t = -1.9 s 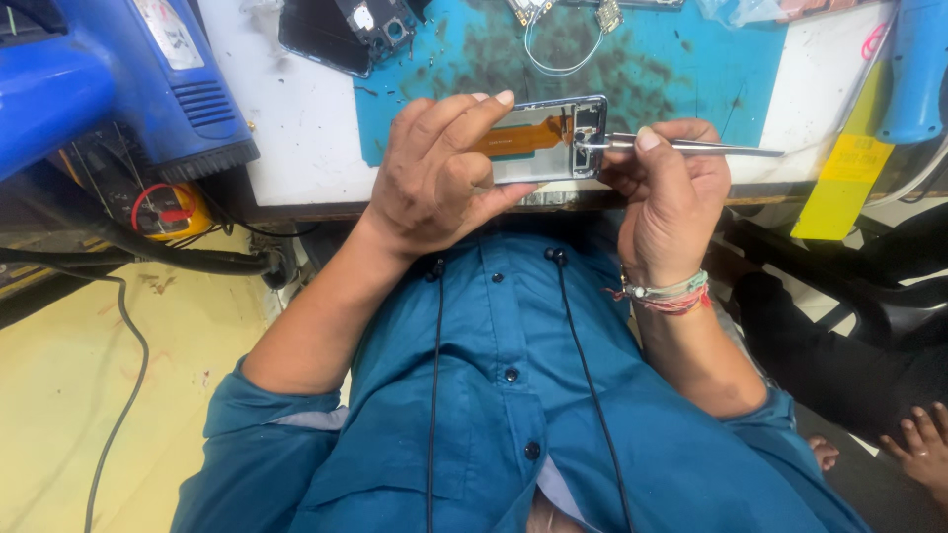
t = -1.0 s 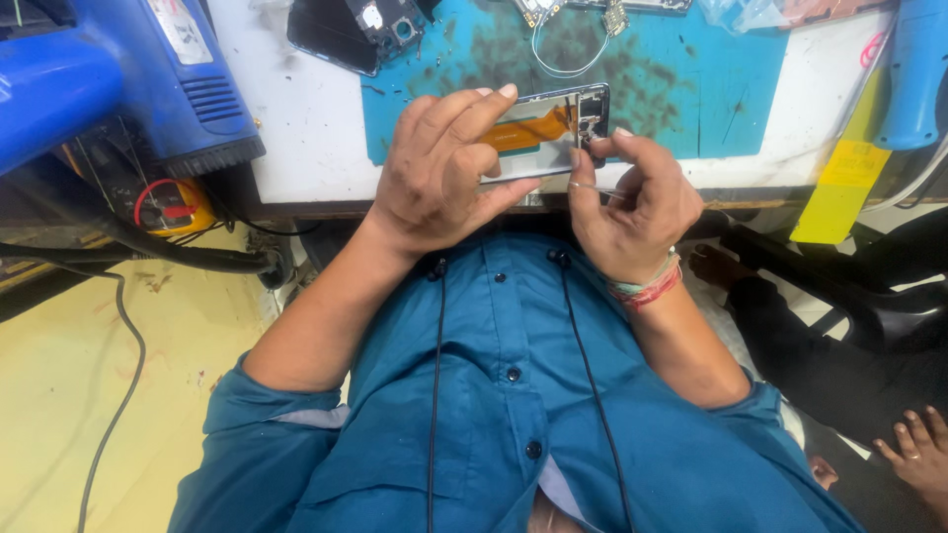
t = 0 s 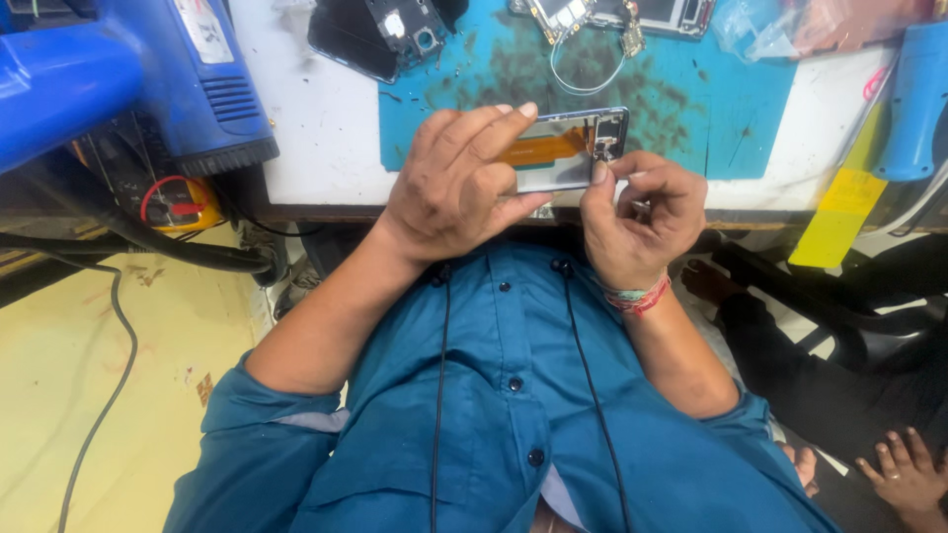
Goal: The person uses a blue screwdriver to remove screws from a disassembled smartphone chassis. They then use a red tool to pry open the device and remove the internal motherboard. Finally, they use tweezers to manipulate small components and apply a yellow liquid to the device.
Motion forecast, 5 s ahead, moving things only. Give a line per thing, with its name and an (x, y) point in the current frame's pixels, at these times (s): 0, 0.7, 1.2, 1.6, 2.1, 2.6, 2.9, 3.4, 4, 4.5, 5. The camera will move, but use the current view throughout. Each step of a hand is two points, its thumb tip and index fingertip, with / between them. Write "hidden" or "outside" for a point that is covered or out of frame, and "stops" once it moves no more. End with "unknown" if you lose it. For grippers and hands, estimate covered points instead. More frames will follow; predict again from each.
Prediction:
metal tweezers: (640, 207) (638, 208) (639, 212) (651, 211) (691, 92) outside (729, 49) (708, 210) (667, 227) (653, 238) (647, 242)
left hand: (545, 191)/(502, 171) (546, 186)/(499, 172) (551, 185)/(499, 170) (551, 186)/(501, 168) (550, 181)/(500, 161) (549, 192)/(502, 160) (548, 189)/(500, 158) (550, 195)/(500, 161) (541, 203)/(522, 119) (531, 205)/(521, 131) (533, 202)/(513, 138)
right hand: (600, 169)/(642, 175) (605, 171)/(648, 185) (603, 176)/(648, 187) (609, 176)/(656, 184) (671, 133)/(715, 143) outside outside (663, 174)/(678, 163) (616, 174)/(627, 163) (606, 178)/(611, 175) (602, 174)/(608, 171)

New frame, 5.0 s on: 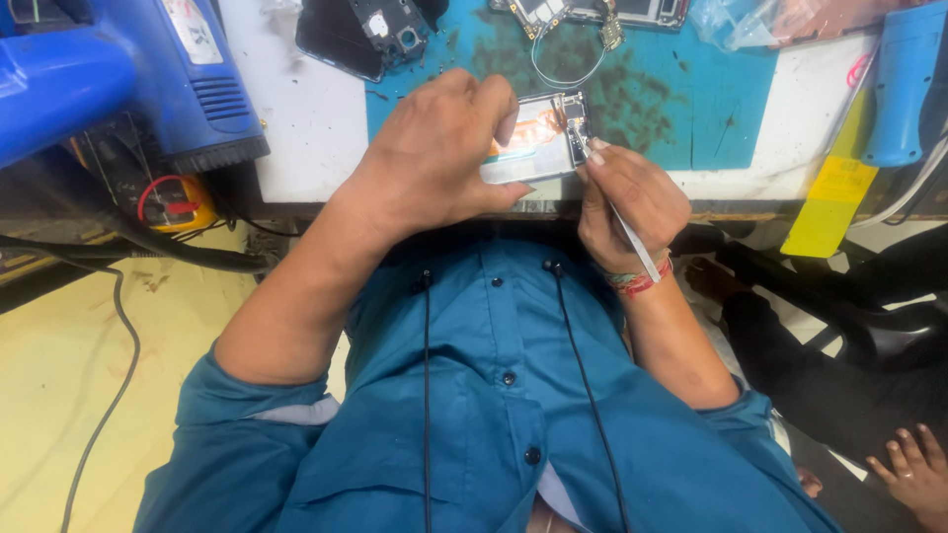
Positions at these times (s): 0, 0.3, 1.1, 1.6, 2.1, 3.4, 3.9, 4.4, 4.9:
metal tweezers: (622, 219) (619, 221) (643, 200) hidden hidden (800, 45) (800, 45) (800, 45) (794, 32)
yellow squeeze bottle: hidden hidden hidden hidden outside (644, 142) hidden hidden hidden
left hand: (517, 192)/(495, 125) (517, 190)/(495, 124) (515, 188)/(491, 125) (517, 183)/(500, 109) (520, 181)/(499, 104) (517, 187)/(498, 106) (512, 187)/(498, 112) (512, 181)/(498, 101) (512, 183)/(502, 99)
right hand: (586, 163)/(590, 158) (588, 161)/(592, 156) (621, 155)/(622, 143) unknown

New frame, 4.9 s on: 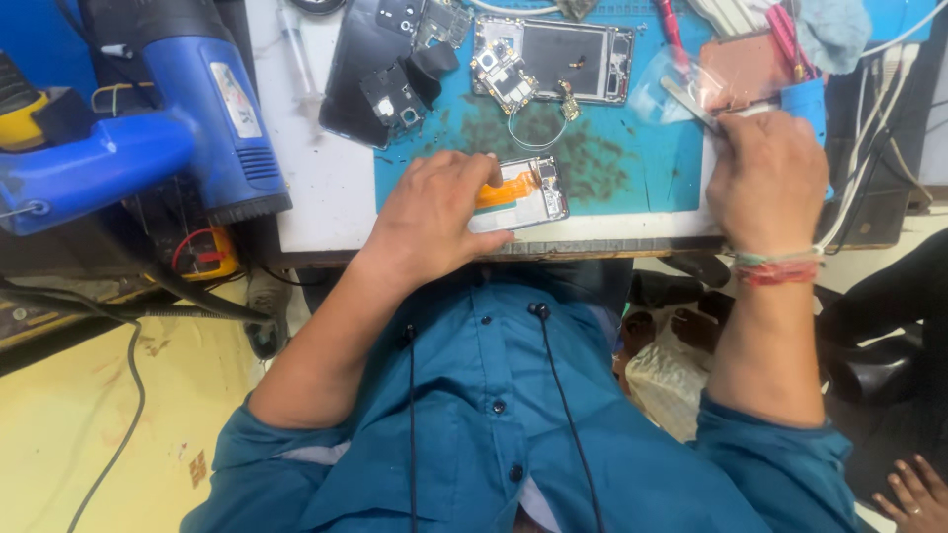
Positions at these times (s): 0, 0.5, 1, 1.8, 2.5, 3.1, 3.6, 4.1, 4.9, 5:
metal tweezers: (708, 118) (693, 177) (623, 216) (601, 245) (596, 251) (592, 250) (579, 248) (579, 247) (610, 235) (613, 239)
left hand: (505, 238)/(493, 173) (503, 241)/(489, 178) (504, 241)/(489, 185) (501, 241)/(478, 191) stops
right hand: (733, 144)/(726, 130) (637, 175)/(662, 161) (580, 200)/(592, 190) (564, 213)/(569, 212) (560, 215)/(565, 211) (558, 216)/(560, 216) (554, 219)/(566, 204) (553, 219)/(564, 210) (587, 209)/(599, 198) (591, 211)/(602, 201)

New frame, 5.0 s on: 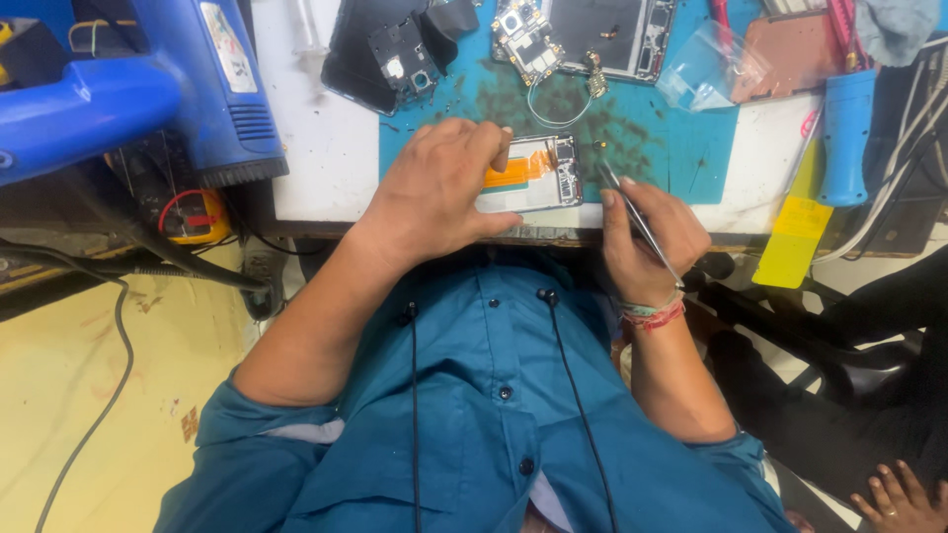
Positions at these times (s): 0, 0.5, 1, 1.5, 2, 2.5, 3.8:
phone chassis with orange flex cable: (507, 175) (540, 188) (804, 81) (790, 60) (770, 73) stops
metal tweezers: (641, 224) (759, 197) (883, 168) (852, 148) (761, 139) hidden hidden
left hand: (513, 221)/(501, 151) (541, 237)/(537, 162) (528, 218)/(509, 162) (502, 204)/(487, 165) (497, 193)/(479, 159) (495, 186)/(475, 153) (498, 189)/(484, 162)
right hand: (613, 191)/(627, 181) (604, 204)/(596, 194) (852, 158)/(833, 154) (806, 145)/(830, 138) (746, 138)/(761, 117) outside (590, 187)/(571, 194)

